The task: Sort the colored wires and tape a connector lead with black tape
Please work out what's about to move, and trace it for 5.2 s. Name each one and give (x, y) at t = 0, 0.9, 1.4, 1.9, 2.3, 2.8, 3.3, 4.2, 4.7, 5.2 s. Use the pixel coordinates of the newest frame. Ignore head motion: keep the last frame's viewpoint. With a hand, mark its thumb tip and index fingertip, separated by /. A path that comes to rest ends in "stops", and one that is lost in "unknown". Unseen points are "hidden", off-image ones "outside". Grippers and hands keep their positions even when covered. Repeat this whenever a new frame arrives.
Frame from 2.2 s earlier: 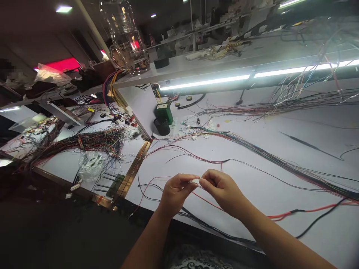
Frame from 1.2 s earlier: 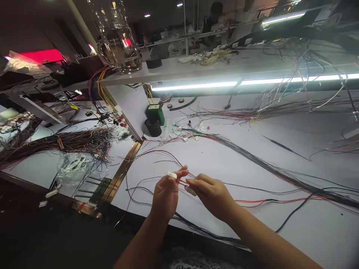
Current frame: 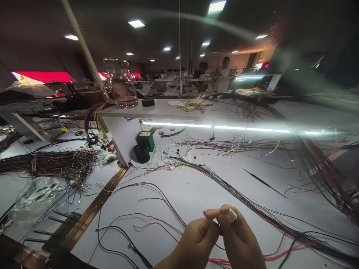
black tape roll: (148, 102) (148, 102) (148, 102) (193, 178) (220, 217) (219, 215) (220, 216) (217, 217) (220, 217) (220, 222)
lead with white connector: (223, 220) (192, 207) (187, 202) (185, 204) (205, 216) (205, 215) (208, 219) (208, 210) (215, 221) (214, 230)
left hand: (220, 225)/(220, 246) (192, 209)/(195, 215) (182, 205)/(188, 213) (185, 203)/(187, 211) (215, 224)/(209, 218) (214, 222)/(207, 225) (216, 225)/(208, 225) (207, 213)/(206, 217) (215, 221)/(212, 224) (221, 234)/(217, 238)
right hand: (223, 213)/(218, 213) (198, 201)/(198, 179) (151, 106)/(142, 94) (191, 182)/(192, 165) (224, 225)/(227, 211) (222, 230)/(221, 217) (225, 231)/(220, 220) (223, 223)/(223, 212) (221, 218)/(227, 211) (230, 215)/(225, 199)

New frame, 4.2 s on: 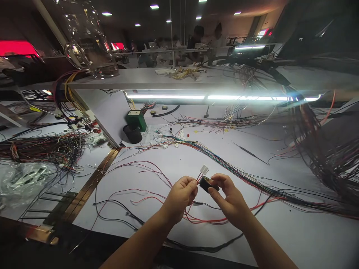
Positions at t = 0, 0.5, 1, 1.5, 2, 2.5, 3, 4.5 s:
black tape roll: (206, 185) (210, 185) (209, 189) (206, 194) (212, 192) (200, 181) (165, 214) (206, 178)
lead with white connector: (198, 180) (205, 188) (203, 196) (200, 205) (203, 193) (193, 178) (172, 173) (177, 172)
left hand: (197, 182)/(196, 186) (204, 188)/(201, 190) (209, 198)/(206, 201) (212, 212)/(201, 208) (200, 194)/(200, 194) (194, 178)/(195, 177) (178, 163)/(175, 162) (180, 175)/(183, 173)
right hand: (211, 189)/(212, 180) (209, 185)/(216, 179) (218, 181)/(215, 169) (210, 195)/(210, 167) (216, 204)/(214, 195) (197, 186)/(194, 179) (174, 209)/(171, 214) (210, 181)/(202, 176)

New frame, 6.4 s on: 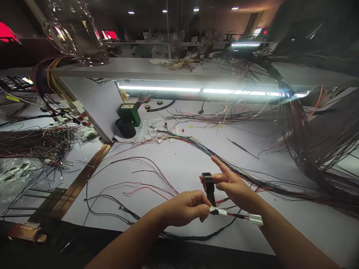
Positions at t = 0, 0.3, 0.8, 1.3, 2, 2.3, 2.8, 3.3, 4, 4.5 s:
black tape roll: (209, 185) (208, 190) (208, 182) (188, 181) (206, 178) (206, 178) (205, 173) (178, 184) (169, 182) (161, 183)
lead with white connector: (223, 213) (200, 194) (204, 177) (180, 164) (146, 173) (146, 178) (150, 177) (151, 176) (154, 178) (147, 178)
red wire bundle: (224, 205) (224, 205) (224, 205) (224, 205) (168, 192) (163, 196) (176, 208) stops
left hand: (211, 210)/(210, 210) (204, 192)/(198, 189) (201, 186)/(202, 182) (180, 164)/(180, 168) (154, 175)/(153, 175) (150, 175)/(147, 177) (162, 178)/(161, 178) (164, 181)/(162, 180) (169, 191)/(164, 185) (161, 184)/(160, 182)
right hand: (218, 186)/(212, 159) (226, 202)/(212, 168) (201, 185)/(197, 172) (182, 196)/(180, 205) (172, 197)/(163, 189) (172, 193)/(166, 190) (192, 186)/(191, 177) (186, 186)/(181, 186) (177, 185)/(170, 189) (170, 187)/(166, 176)

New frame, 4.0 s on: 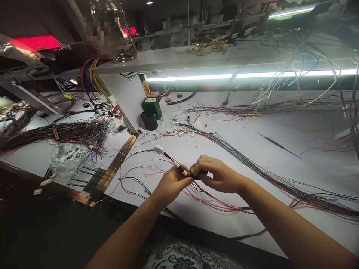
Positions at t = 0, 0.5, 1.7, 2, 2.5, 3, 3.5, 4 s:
black tape roll: (196, 171) (187, 172) (193, 182) (208, 175) (210, 185) (212, 183) (215, 188) (213, 182)
lead with white connector: (179, 167) (173, 166) (173, 156) (179, 160) (179, 152) (185, 163) (180, 158) (194, 161)
left hand: (194, 180)/(189, 174) (186, 173)/(185, 171) (186, 161)/(184, 160) (191, 167)/(191, 163) (192, 156)/(197, 158) (212, 178)/(221, 181) (205, 163)/(208, 166) (225, 174)/(225, 180)
right hand: (203, 176)/(196, 179) (194, 177)/(190, 166) (201, 178)/(192, 179) (208, 176)/(203, 165) (212, 179)/(202, 174) (211, 178)/(206, 168) (219, 188)/(213, 183) (216, 179)/(213, 171)

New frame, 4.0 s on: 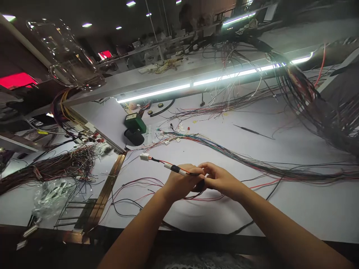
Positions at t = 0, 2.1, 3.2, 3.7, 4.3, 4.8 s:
black tape roll: (198, 184) hidden (247, 156) stops
lead with white connector: (174, 169) (166, 168) (172, 167) (173, 163) (161, 172) (161, 172)
red wire bundle: (210, 198) (210, 198) (210, 198) (207, 190) (209, 181) (197, 187)
left hand: (202, 175)/(205, 180) (191, 170)/(190, 178) (188, 180)/(187, 180) (199, 187)/(198, 174) (196, 182)/(196, 175) (183, 201)/(184, 182)
right hand: (200, 181)/(197, 173) (187, 233)/(194, 237) (202, 180)/(197, 177) (217, 188)/(213, 183) (224, 179)/(222, 181) (214, 186)/(210, 178)

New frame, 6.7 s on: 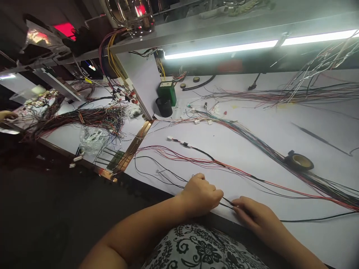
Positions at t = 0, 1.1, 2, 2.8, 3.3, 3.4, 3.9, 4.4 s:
red wire bundle: (216, 163) (216, 163) (216, 163) (216, 163) (216, 163) (216, 163) (205, 164) (204, 165)
black wire bundle: (226, 203) (221, 205) (223, 202) (208, 199) (209, 203) (209, 204) (218, 209) (218, 209)
left hand: (216, 195)/(213, 198) (209, 207)/(212, 203) (218, 207)/(224, 205) (183, 187)/(187, 183) (190, 170)/(195, 174) (189, 180)/(193, 178) (190, 182)/(199, 184) (190, 178)/(199, 179)
right hand: (236, 208)/(231, 208) (243, 208)/(237, 199) (241, 206)/(234, 194) (235, 204)/(230, 197) (234, 209)/(226, 208) (229, 204)/(221, 198) (218, 165)/(210, 165) (217, 168)/(210, 165)

